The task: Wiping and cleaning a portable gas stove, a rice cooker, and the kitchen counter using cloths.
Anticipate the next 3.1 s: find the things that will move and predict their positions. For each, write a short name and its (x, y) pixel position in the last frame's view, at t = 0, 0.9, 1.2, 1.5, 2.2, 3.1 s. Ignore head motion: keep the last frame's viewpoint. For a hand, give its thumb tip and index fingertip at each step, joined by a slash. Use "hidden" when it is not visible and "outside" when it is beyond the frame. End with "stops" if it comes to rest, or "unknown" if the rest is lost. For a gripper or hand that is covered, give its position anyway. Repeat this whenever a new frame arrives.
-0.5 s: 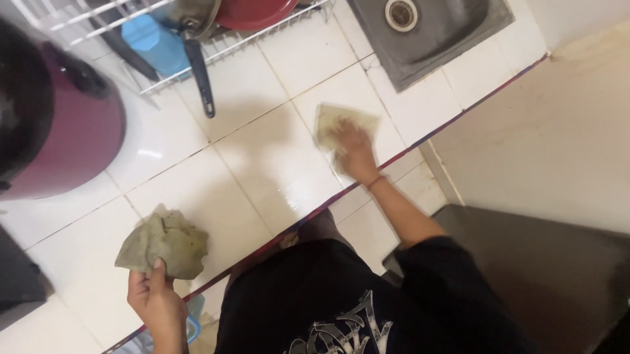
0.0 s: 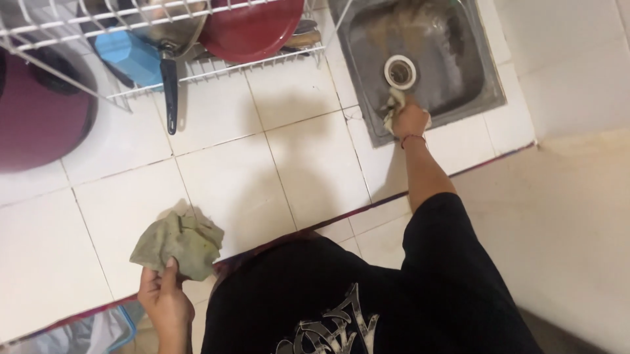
olive green cloth: (178, 246) (191, 245) (191, 273) (186, 219) (153, 192) (153, 192)
beige cloth: (394, 108) (421, 129) (439, 95) (360, 118) (333, 145) (387, 137)
left hand: (173, 261)/(164, 245) (186, 264)/(179, 249) (185, 289)/(177, 276) (187, 241)/(177, 225) (331, 126)/(349, 132) (403, 129)/(410, 133)
right hand: (397, 105)/(400, 94) (425, 129)/(425, 113) (459, 87)/(444, 74) (408, 102)/(372, 87) (367, 116)/(339, 117) (400, 112)/(389, 101)

